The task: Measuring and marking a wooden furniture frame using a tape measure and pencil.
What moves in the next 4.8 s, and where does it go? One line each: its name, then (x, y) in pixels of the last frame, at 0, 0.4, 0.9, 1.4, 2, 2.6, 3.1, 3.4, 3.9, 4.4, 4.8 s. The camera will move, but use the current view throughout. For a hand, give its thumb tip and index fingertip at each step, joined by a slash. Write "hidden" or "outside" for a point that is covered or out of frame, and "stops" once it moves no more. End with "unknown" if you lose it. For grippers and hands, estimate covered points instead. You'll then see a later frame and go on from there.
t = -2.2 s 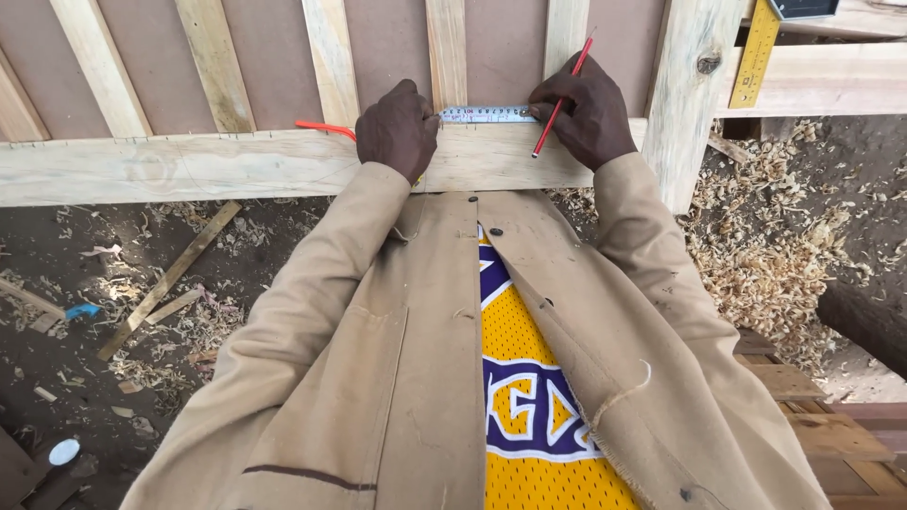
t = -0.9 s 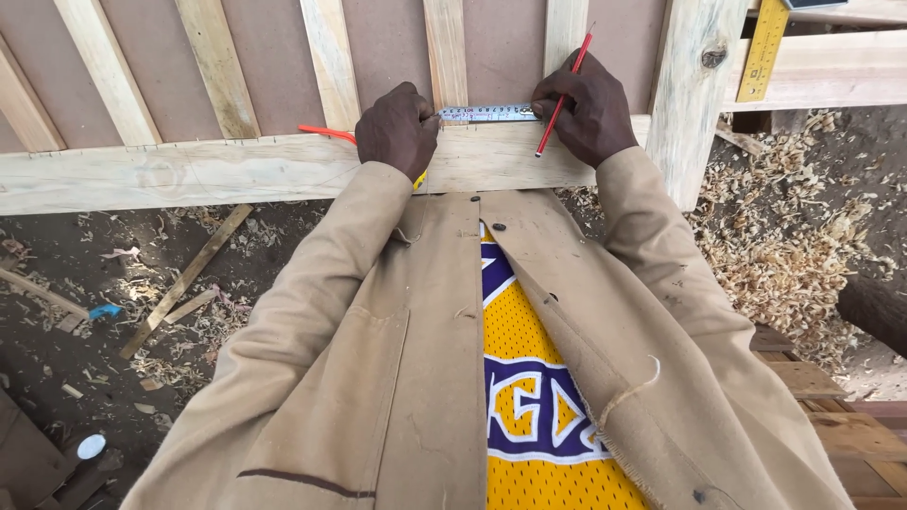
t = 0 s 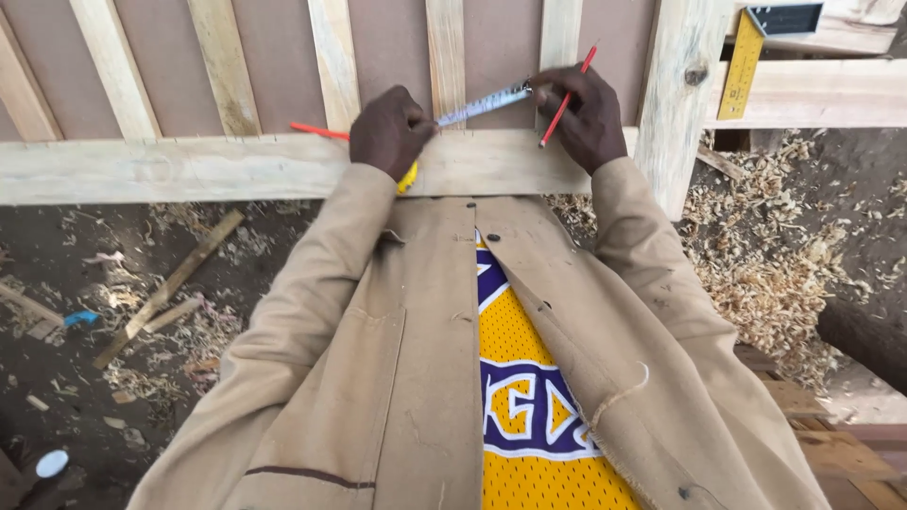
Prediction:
yellow tape measure: (445, 120) (354, 130) (331, 143) (339, 131) (336, 121) (330, 122) (329, 123) (337, 128) (334, 127) (325, 124) (323, 124)
red pencil: (568, 96) (540, 108) (419, 102) stops
left hand: (430, 125)/(419, 128) (343, 128)/(338, 138) (322, 144)/(301, 151) (333, 126)/(311, 132) (330, 123)/(313, 121) (325, 130)/(313, 130) (330, 128)/(313, 128) (330, 127)/(312, 125) (325, 134)/(304, 135) (309, 125)/(299, 127) (314, 127)/(300, 130)
right hand: (536, 94)/(532, 87) (516, 104)/(510, 95) (410, 114)/(402, 105) (400, 124)/(393, 115) (403, 119)/(395, 117) (403, 118)/(396, 117) (405, 121)/(396, 118) (405, 120)/(398, 117) (408, 118)/(401, 116) (405, 121)/(395, 118) (403, 123)/(394, 119)

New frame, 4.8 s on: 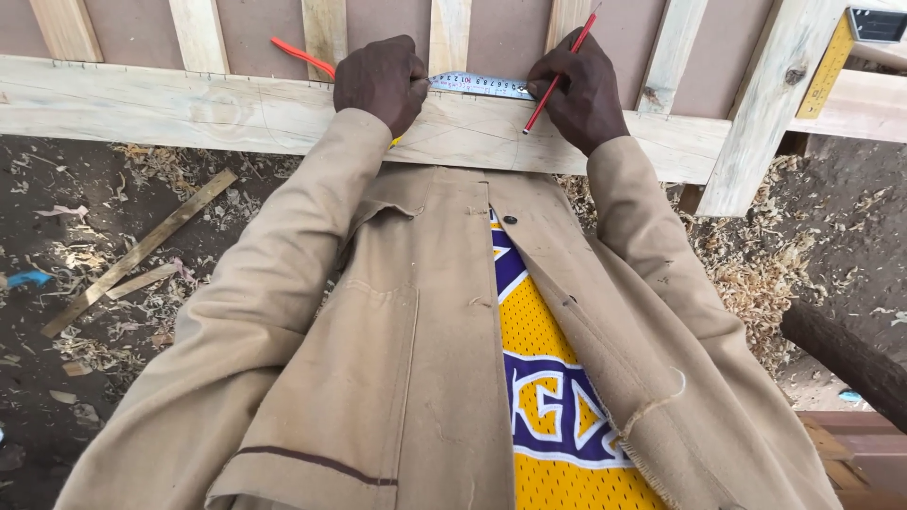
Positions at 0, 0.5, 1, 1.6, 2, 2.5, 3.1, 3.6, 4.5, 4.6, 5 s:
yellow tape measure: (442, 82) (444, 83) (450, 83) (446, 93) (390, 88) (317, 80) (313, 96) (316, 72) stops
red pencil: (560, 71) (559, 72) (561, 71) (559, 84) (626, 97) (545, 68) (431, 65) (424, 51) stops
left hand: (421, 84)/(408, 86) (420, 85)/(413, 97) (424, 85)/(419, 90) (423, 89)/(414, 95) (378, 87)/(360, 90) (288, 85)/(277, 87) (298, 87)/(283, 86) (307, 72)/(289, 75) (305, 69)/(297, 80) (302, 70)/(297, 81) (311, 70)/(297, 76)
right hand: (537, 90)/(531, 85) (535, 91)/(531, 85) (536, 90)/(531, 85) (531, 93)/(527, 86) (608, 65)/(596, 68) (507, 67)/(505, 56) (410, 71)/(405, 63) (404, 69)/(397, 68) (406, 64)/(400, 62) stops

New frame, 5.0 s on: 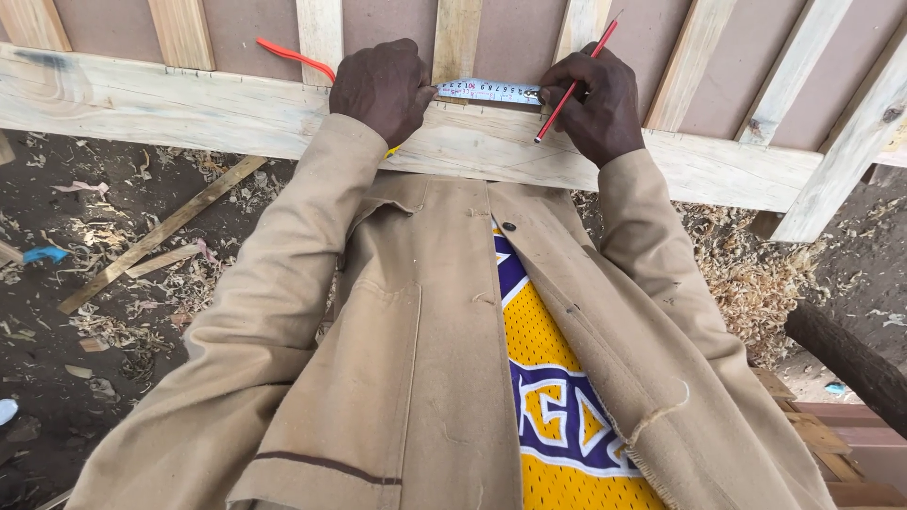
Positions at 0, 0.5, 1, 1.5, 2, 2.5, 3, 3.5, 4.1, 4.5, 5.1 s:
yellow tape measure: (449, 89) (453, 90) (452, 89) (453, 90) (451, 89) (439, 91) (300, 78) (311, 85) (317, 72) stops
red pencil: (575, 81) (580, 81) (512, 132) (505, 131) (587, 90) (606, 90) (457, 72) (433, 74) stops
left hand: (433, 89)/(416, 95) (433, 90)/(412, 92) (433, 90)/(411, 90) (431, 90)/(408, 86) (431, 89)/(408, 89) (422, 89)/(409, 93) (278, 76)/(264, 89) (297, 78)/(290, 87) (314, 71)/(283, 74) (310, 76)/(284, 91) (314, 76)/(293, 83)
right hand: (549, 95)/(544, 95) (551, 95)/(545, 93) (491, 123)/(479, 114) (489, 120)/(474, 107) (560, 86)/(559, 86) (571, 69)/(572, 74) (433, 85)/(431, 78) (407, 88)/(399, 80) (414, 89)/(405, 87) stops

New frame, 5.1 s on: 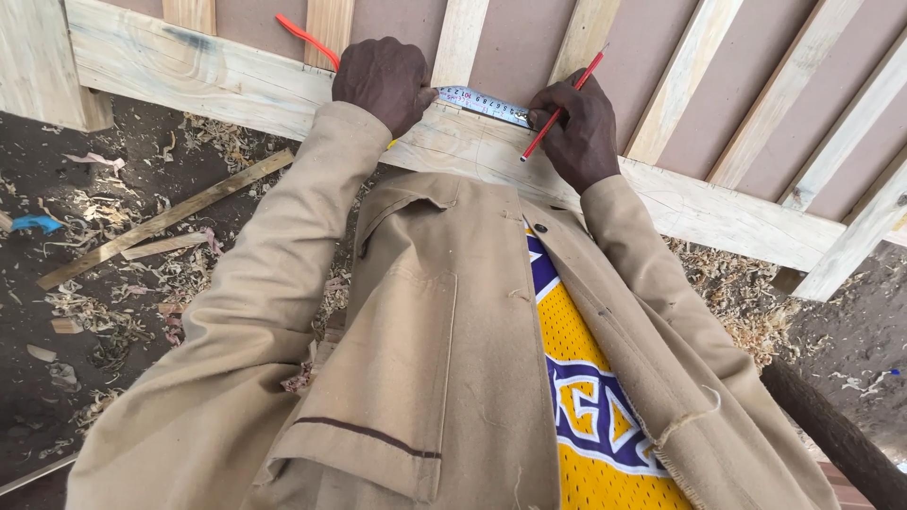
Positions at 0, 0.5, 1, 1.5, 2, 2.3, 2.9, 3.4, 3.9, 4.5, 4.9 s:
yellow tape measure: (451, 95) (449, 98) (445, 99) (329, 59) (295, 79) (316, 68) (323, 52) (323, 57) stops
red pencil: (563, 105) (560, 107) (562, 111) (491, 90) (445, 56) (440, 57) (440, 50) stops
left hand: (434, 94)/(413, 97) (432, 94)/(413, 98) (431, 96)/(397, 107) (320, 61)/(303, 77) (276, 79)/(266, 86) (297, 62)/(280, 73) (313, 51)/(281, 62) (308, 55)/(285, 68) (314, 62)/(283, 62) (297, 57)/(281, 46) (298, 54)/(287, 59)
right hand: (538, 121)/(532, 116) (536, 123)/(531, 121) (536, 121)/(532, 102) (472, 99)/(464, 101) (429, 75)/(407, 56) (413, 80)/(406, 72) (420, 76)/(411, 73) (422, 77)/(413, 77) stops

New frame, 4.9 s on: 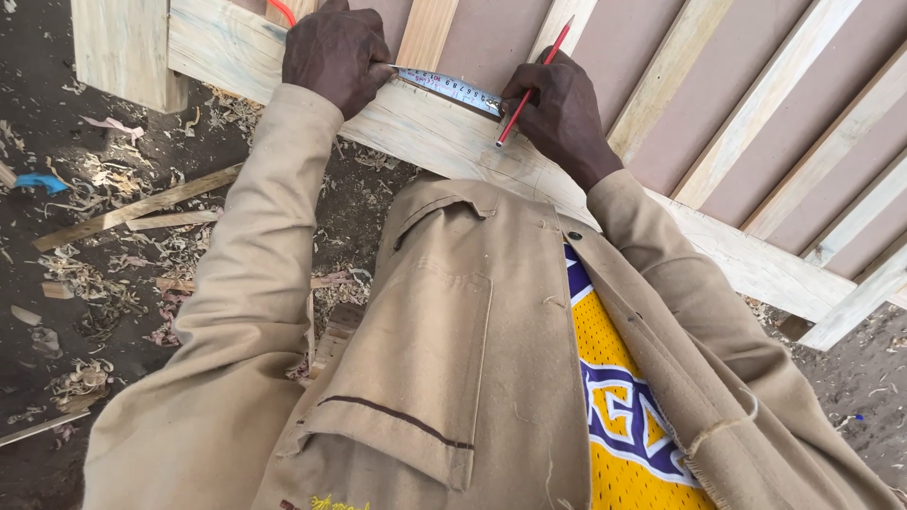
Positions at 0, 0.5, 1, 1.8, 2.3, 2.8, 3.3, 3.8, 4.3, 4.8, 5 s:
yellow tape measure: (415, 78) (416, 78) (416, 79) (412, 81) (406, 83) (401, 85) (390, 84) (390, 79) (409, 31) outside outside
red pencil: (534, 84) (533, 83) (533, 85) (533, 85) (532, 86) (530, 86) (528, 85) (534, 76) (539, 91) (543, 88) (571, 49)
left hand: (391, 68)/(380, 72) (391, 71)/(378, 73) (389, 70)/(377, 72) (388, 71)/(377, 74) (387, 71)/(371, 79) (382, 69)/(364, 82) (379, 64)/(372, 74) (389, 67)/(381, 52) outside outside outside
right hand: (518, 109)/(506, 109) (515, 109)/(506, 109) (516, 109)/(506, 109) (512, 110)/(504, 111) (511, 112)/(503, 112) (509, 113)/(499, 113) (508, 112)/(496, 112) (508, 116)/(499, 106) (519, 102)/(506, 92) (526, 103)/(513, 101) (533, 110)/(544, 107)

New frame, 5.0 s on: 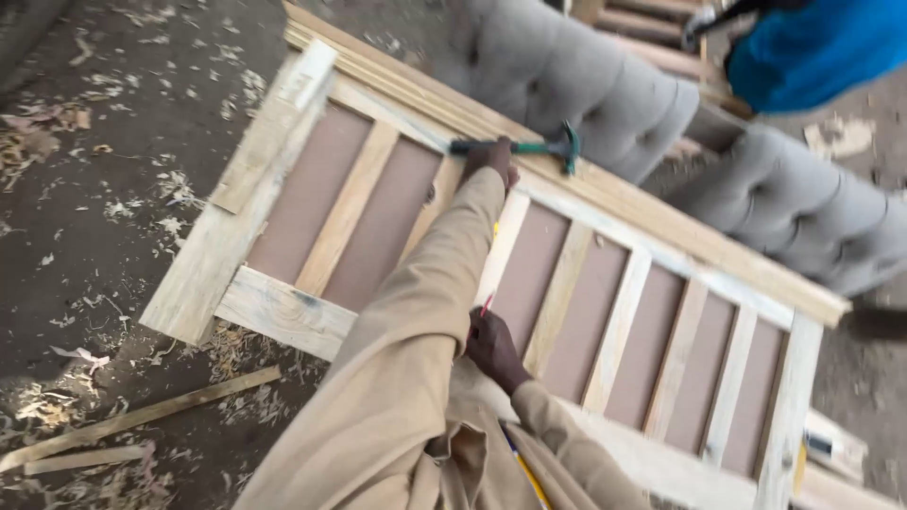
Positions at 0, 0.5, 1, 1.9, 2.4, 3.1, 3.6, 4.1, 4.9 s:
yellow tape measure: (496, 229) (496, 229) (496, 229) (496, 229) (477, 277) (449, 347) (454, 396) (332, 309) (367, 292)
red pencil: (486, 307) (470, 332) (478, 323) (475, 332) (484, 328) (493, 332) (457, 389) (484, 348) (492, 327)
green and black hammer: (522, 147) (468, 153) (380, 212) (321, 245) (304, 241) stops
left hand: (509, 139)/(512, 163) (486, 141)/(484, 140) (369, 243)/(375, 211) (319, 262)/(316, 250) unknown
right hand: (467, 342)/(473, 340) (455, 338)/(447, 333) (461, 337)/(452, 335) (461, 344)/(452, 339) (473, 325)/(470, 326) (482, 331)/(482, 338) (433, 393)/(430, 395) (457, 334)/(461, 336) (471, 321)/(471, 321)

